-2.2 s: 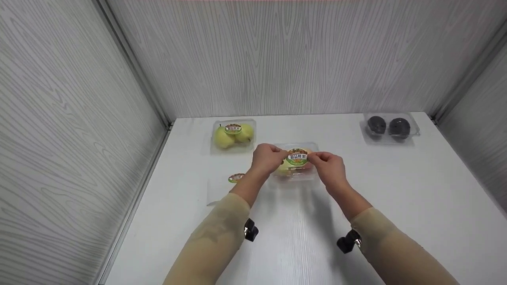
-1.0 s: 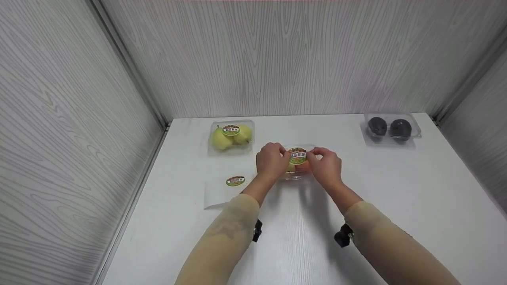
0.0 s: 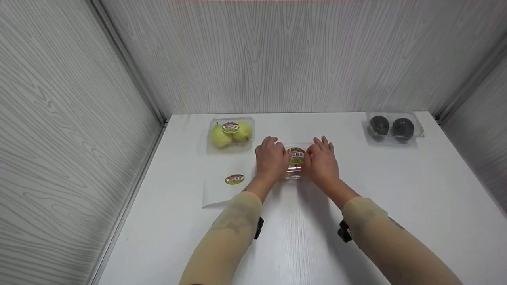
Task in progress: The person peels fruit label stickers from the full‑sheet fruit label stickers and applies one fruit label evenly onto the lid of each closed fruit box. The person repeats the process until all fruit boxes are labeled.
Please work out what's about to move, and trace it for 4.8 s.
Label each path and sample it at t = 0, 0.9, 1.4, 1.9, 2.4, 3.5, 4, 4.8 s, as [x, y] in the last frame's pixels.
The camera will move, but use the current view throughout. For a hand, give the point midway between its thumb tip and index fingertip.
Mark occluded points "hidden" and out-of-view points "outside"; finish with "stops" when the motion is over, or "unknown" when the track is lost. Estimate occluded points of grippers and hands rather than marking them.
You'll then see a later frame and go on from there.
right hand: [304, 150] [305, 150] [305, 150] [304, 150] [305, 151] [306, 146] [307, 139] [302, 145]

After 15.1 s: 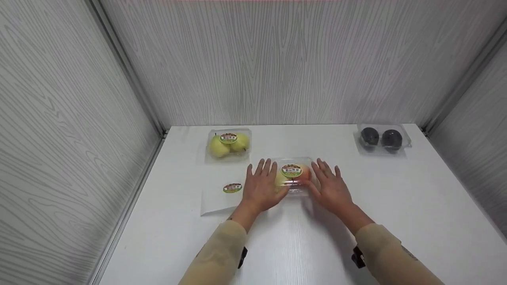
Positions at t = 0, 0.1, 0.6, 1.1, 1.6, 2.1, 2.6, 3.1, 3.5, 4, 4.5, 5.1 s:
oval fruit label sticker: [292, 170] [292, 170] [292, 170] [292, 170] [290, 167] [287, 162] [284, 155] [281, 148] [279, 143] [277, 139] stops
clear box of yellow and red fruit: [291, 176] [291, 176] [291, 176] [291, 176] [289, 173] [286, 168] [283, 161] [281, 154] [278, 149] [276, 144] stops
left hand: [279, 171] [279, 175] [283, 190] [283, 192] [281, 188] [278, 181] unknown
right hand: [306, 169] [306, 173] [308, 188] [307, 190] [304, 188] [301, 182] [298, 173] [294, 165] [291, 160] [290, 155] stops

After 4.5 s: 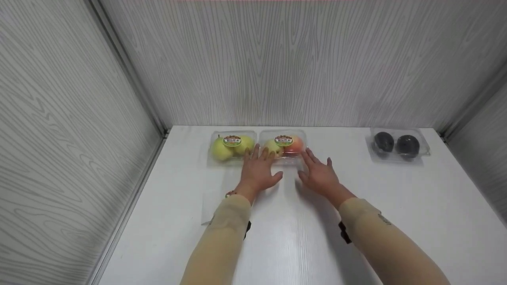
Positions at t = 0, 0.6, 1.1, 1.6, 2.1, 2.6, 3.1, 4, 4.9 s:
left hand: [274, 158] [274, 158] [274, 158] [281, 163] [293, 164] [315, 160] [334, 151] [364, 143] [380, 142]
right hand: [297, 157] [298, 157] [304, 156] [328, 164] [354, 170] [377, 171] [398, 166] [432, 149] [423, 143]

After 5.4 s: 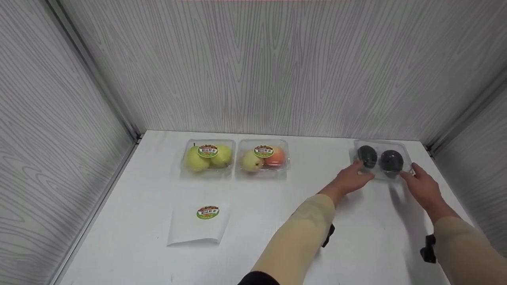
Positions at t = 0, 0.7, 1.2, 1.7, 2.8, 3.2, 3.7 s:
clear box of dark avocados: [380, 159] [361, 174] [348, 185] [331, 195] [305, 206] [295, 207] [286, 208]
left hand: [364, 163] [343, 175] [326, 188] [306, 198] [278, 212] [268, 213] [259, 215]
right hand: [405, 162] [385, 179] [370, 191] [353, 201] [330, 215] [321, 216] [312, 216]

